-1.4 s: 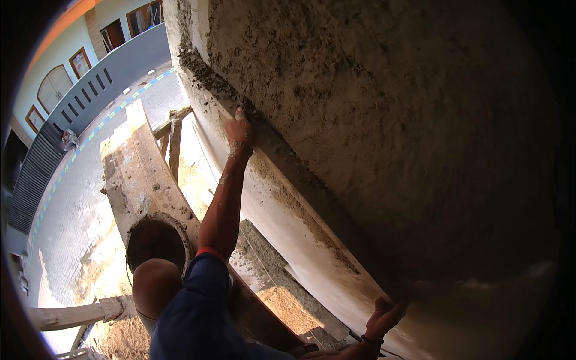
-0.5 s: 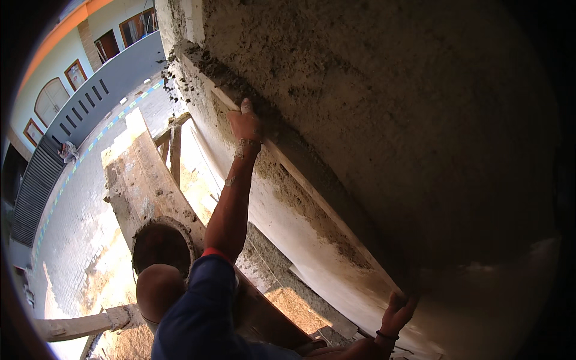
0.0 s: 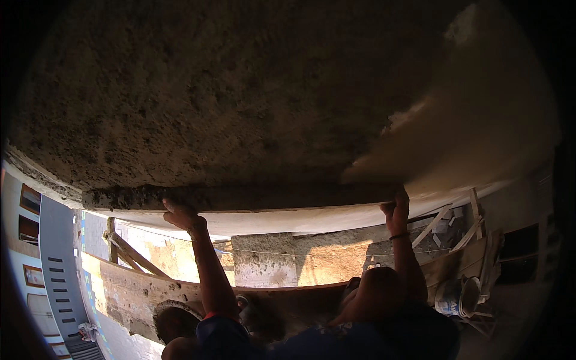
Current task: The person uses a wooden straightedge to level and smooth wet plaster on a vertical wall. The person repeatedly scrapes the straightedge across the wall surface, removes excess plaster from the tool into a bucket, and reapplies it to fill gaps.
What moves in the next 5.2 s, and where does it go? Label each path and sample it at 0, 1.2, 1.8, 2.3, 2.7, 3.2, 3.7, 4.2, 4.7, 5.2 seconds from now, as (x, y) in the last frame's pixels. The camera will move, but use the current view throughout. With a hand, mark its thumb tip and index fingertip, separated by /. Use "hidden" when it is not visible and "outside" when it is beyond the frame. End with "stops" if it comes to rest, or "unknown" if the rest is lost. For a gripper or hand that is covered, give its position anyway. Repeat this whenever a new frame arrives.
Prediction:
long wooden straightedge: (248, 198) (220, 172) (208, 162) (233, 158) (215, 130) (224, 145) (210, 73) (182, 149) (242, 215) (245, 220)
left hand: (162, 198)/(174, 197) (81, 181)/(87, 172) (71, 185)/(77, 175) (96, 175)/(104, 168) (62, 173)/(62, 163) (82, 169)/(95, 162) (48, 153)/(52, 144) (98, 158)/(108, 165) (149, 215)/(168, 221) (165, 225)/(180, 229)
right hand: (400, 190)/(397, 187) (348, 187)/(342, 175) (356, 157)/(350, 149) (413, 168)/(410, 153) (382, 112)/(377, 85) (425, 156)/(427, 140) (437, 62)/(432, 22) (452, 145)/(456, 123) (459, 185)/(459, 168) (472, 184)/(488, 163)

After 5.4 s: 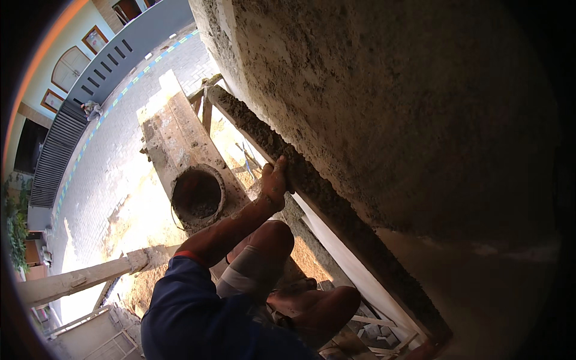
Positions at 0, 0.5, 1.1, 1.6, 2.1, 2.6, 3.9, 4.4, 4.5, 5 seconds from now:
long wooden straightedge: (329, 207) (344, 296) (164, 182) hidden (399, 317) (359, 231) (320, 102) (324, 110) (322, 97) (340, 102)
left hand: (282, 156)/(284, 167) (265, 227)/(277, 236) (175, 221)/(210, 200) (195, 204)/(220, 193) (262, 196)/(276, 211) (263, 128)/(266, 147) (274, 41)/(261, 47) (292, 65)/(284, 61) (278, 42)/(274, 40) (285, 37)/(283, 44)

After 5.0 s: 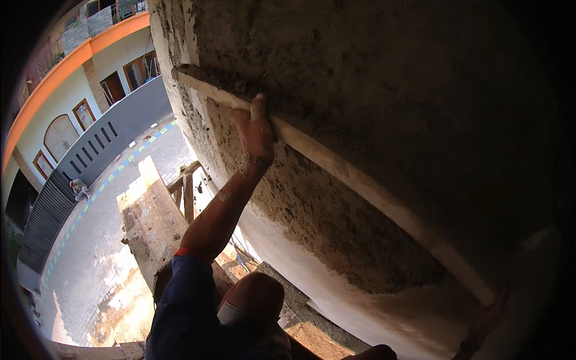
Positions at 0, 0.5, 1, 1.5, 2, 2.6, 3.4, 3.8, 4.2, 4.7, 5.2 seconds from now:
long wooden straightedge: (333, 160) (394, 125) (360, 174) (433, 114) (363, 161) (454, 91) (371, 180) (362, 219) (355, 234) (372, 290) outside
left hand: (258, 96)/(256, 107) (226, 44)/(228, 52) (307, 110)/(282, 119) (231, 27)/(223, 27) (312, 100)/(280, 111) outside (292, 101)/(277, 112) (304, 167)/(284, 166) (297, 198)/(289, 192) (319, 266)/(294, 246) (246, 316)/(253, 305)
right hand: (495, 300)/(505, 288) (514, 263)/(544, 235) (492, 317)/(506, 307) (527, 256)/(544, 233) (493, 311)/(506, 301) (524, 277)/(540, 264) (488, 310)/(500, 299) (472, 323)/(485, 314) (475, 335)/(493, 319) unknown

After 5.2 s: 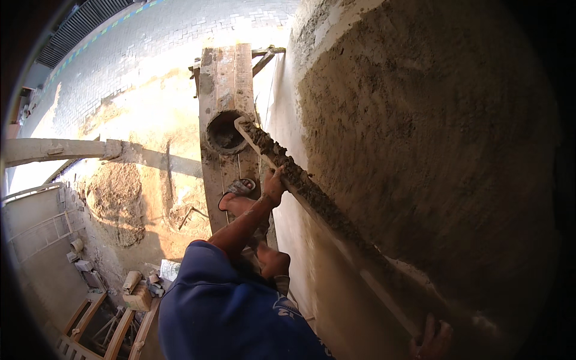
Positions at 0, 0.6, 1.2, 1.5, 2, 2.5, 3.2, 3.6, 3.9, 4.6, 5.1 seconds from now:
long wooden straightedge: (320, 207) (295, 170) (323, 229) (336, 226) (351, 179) (357, 170) (382, 175) (402, 177) (404, 167) (419, 167) (424, 191)
left hand: (281, 166)/(283, 164) (245, 144)/(259, 142) (294, 166)/(292, 171) (317, 157)/(315, 164) (340, 105)/(335, 111) (346, 81)/(348, 79) (370, 32)/(373, 34) (387, 38)/(394, 43) (381, 29)/(386, 31) (393, 23)/(401, 33) (416, 75)/(408, 75)
right hand: (419, 336)/(433, 312) (408, 240)/(394, 201) outside/(407, 357) outside/(372, 353) (350, 300)/(362, 296) (351, 256)/(359, 254) (378, 252)/(385, 249) (390, 268)/(395, 267) (397, 265)/(403, 259) (408, 273)/(415, 270) (393, 308)/(406, 306)

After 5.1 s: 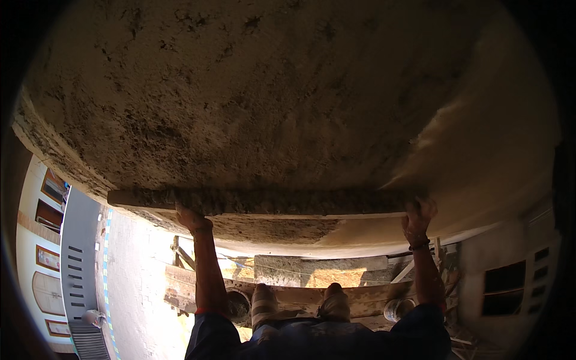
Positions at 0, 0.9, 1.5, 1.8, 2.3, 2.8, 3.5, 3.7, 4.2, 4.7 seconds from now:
long wooden straightedge: (268, 203) (263, 201) (312, 264) (309, 281) (292, 290) (251, 302) (214, 358) (205, 359) (204, 344) (247, 300)
left hand: (173, 197)/(178, 193) (141, 198)/(148, 189) (196, 263)/(201, 256) (229, 281)/(236, 275) (251, 292)/(253, 284) (237, 317)/(234, 302) (226, 323)/(217, 313) (227, 356)/(204, 327) (238, 306)/(238, 300) (242, 303)/(251, 298)
right hand: (405, 214)/(404, 202) (392, 206)/(390, 196) (447, 247)/(460, 210) (461, 249)/(462, 209) (464, 223)/(455, 169) (256, 341)/(222, 335) (240, 352)/(209, 343) (226, 348)/(195, 339) (222, 359)/(192, 350) (219, 339)/(191, 329)

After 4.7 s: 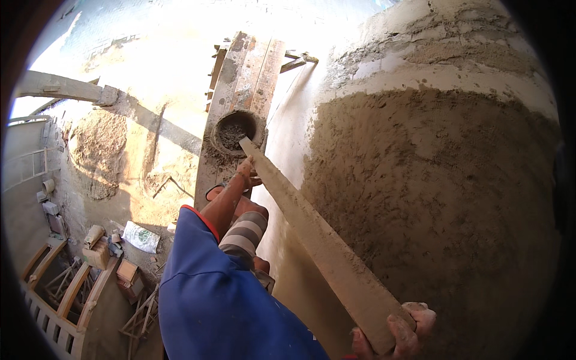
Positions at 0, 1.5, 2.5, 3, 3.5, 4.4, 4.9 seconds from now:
long wooden straightedge: (304, 220) (365, 281) (443, 207) (452, 230) (448, 286) (467, 298) (466, 289)
left hand: (252, 155)/(256, 163) (381, 201)/(371, 173) (462, 174)/(458, 144) (490, 157)/(482, 126) (514, 163)/(505, 138) (544, 131)/(537, 115) (529, 125)/(520, 110)
right hand: (372, 324)/(400, 307) (322, 357)/outside (361, 338)/(373, 343) (362, 336)/(380, 340) (378, 346)/(388, 348) (418, 359)/outside (415, 357)/(426, 359)

